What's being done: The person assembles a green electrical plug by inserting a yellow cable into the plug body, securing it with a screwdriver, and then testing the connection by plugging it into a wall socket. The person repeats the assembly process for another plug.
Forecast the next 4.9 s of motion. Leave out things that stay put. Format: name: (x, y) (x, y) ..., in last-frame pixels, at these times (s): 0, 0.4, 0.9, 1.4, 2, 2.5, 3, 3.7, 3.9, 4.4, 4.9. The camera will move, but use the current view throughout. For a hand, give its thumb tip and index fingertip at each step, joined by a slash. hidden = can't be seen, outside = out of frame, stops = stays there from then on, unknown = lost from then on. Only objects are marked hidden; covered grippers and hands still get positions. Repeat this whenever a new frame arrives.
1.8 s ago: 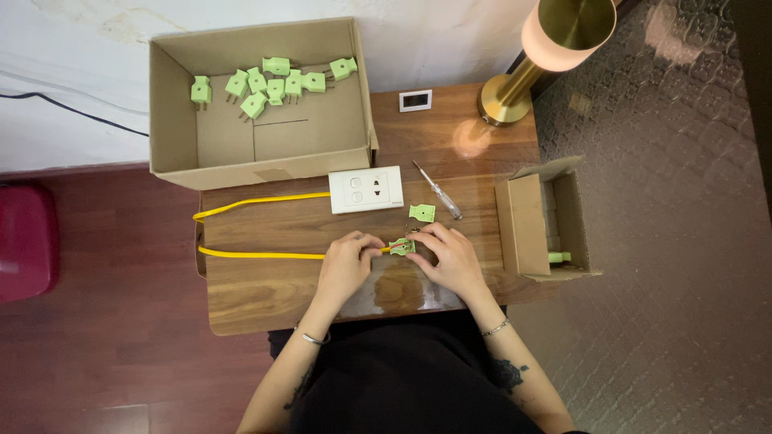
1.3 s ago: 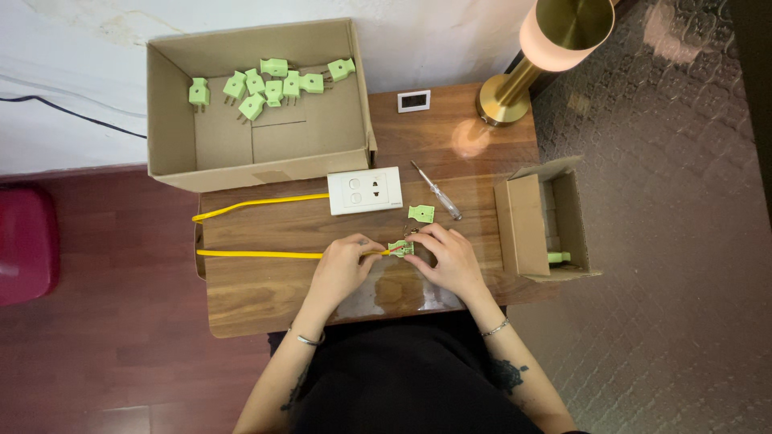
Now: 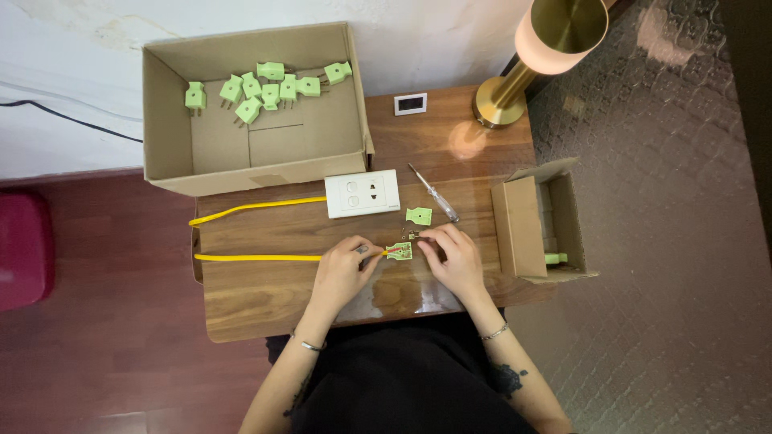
small metal plug prong: (414, 236) (414, 236) (413, 237) (411, 248) (409, 251) (409, 251) (416, 250) stops
small metal plug prong: hidden hidden hidden (414, 230) (414, 230) (414, 230) (416, 231) (414, 241) stops
right hand: (420, 244)/(419, 236) (421, 239)/(420, 237) (420, 239)/(421, 238) (417, 248)/(417, 248) (426, 251)/(410, 253) (419, 253)/(413, 255) (425, 235)/(420, 233) (420, 243)/(418, 245) (420, 243)/(418, 244) (410, 249)/(410, 247) (411, 252)/(410, 246)

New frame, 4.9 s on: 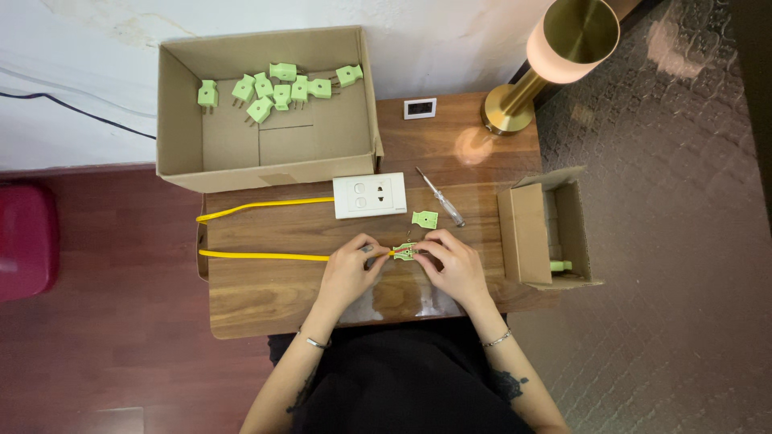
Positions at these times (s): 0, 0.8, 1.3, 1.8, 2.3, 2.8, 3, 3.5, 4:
green plug cover half: (426, 219) (426, 219) (426, 219) (425, 220) (427, 223) (425, 223) (425, 223) (427, 224) (405, 249)
right hand: (416, 255)/(416, 250) (416, 256)/(416, 250) (429, 243)/(423, 239) (426, 231)/(424, 214) (434, 227)/(426, 216) (428, 233)/(431, 213) (427, 235)/(429, 214) (427, 235)/(431, 216) (410, 260)/(407, 241)

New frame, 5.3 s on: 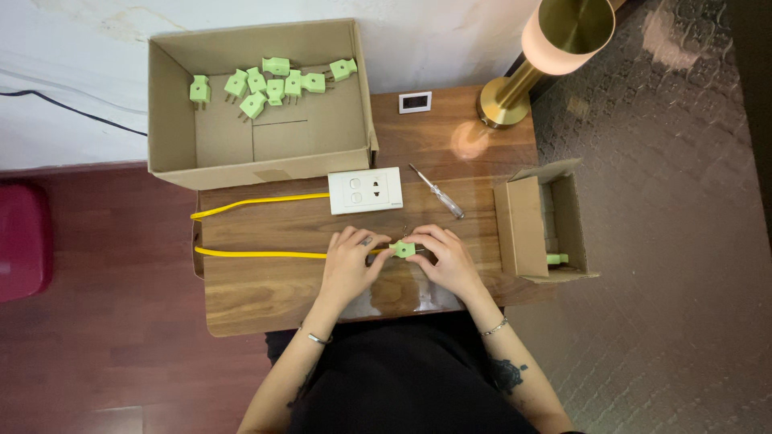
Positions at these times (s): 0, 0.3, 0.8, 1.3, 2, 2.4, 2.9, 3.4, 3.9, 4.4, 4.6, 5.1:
left hand: (390, 250)/(390, 241) (401, 256)/(402, 244) (398, 251)/(399, 252) (396, 254)/(402, 256) (387, 239)/(390, 245) (376, 240)/(377, 241) (382, 235)/(381, 234) (389, 240)/(388, 237) (400, 253)/(399, 249) stops

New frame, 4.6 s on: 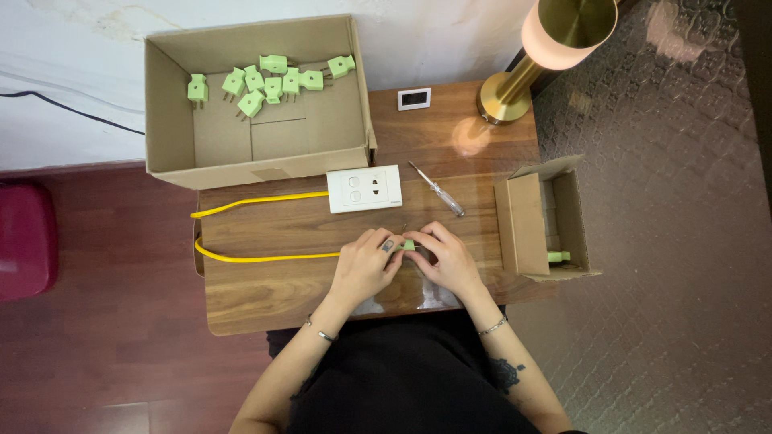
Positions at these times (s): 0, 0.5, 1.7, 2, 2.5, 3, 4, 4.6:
green plug body half: (408, 246) (407, 246) (402, 245) (394, 226) stops
green plug cover half: (408, 245) (407, 245) (402, 245) (394, 226) stops
left hand: (400, 254)/(399, 246) (398, 255)/(399, 248) (397, 257)/(396, 247) (392, 237)/(389, 224) (393, 230)/(390, 221) (394, 232)/(390, 221) stops
right hand: (407, 252)/(406, 236) (407, 252)/(406, 236) (420, 233)/(408, 231) (411, 228)/(408, 223) (411, 226)/(406, 227) (409, 225)/(410, 227) (399, 227)/(404, 228) (397, 225)/(404, 224)

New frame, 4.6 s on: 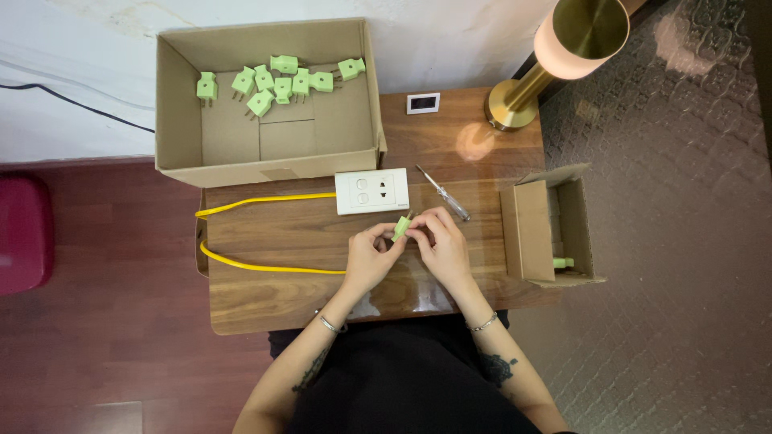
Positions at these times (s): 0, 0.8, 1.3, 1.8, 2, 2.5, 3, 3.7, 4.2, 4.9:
clear-handled screwdriver: (443, 193) (443, 193) (444, 194) (454, 220) (447, 240) (434, 248) stops
right hand: (406, 229)/(413, 228) (408, 232)/(410, 228) (448, 209)/(460, 199) (460, 228)/(464, 224) (455, 252)/(457, 246) (443, 259)/(442, 254) (440, 259)/(441, 251) (444, 252)/(444, 239) (442, 260)/(443, 246) (441, 256)/(444, 239)

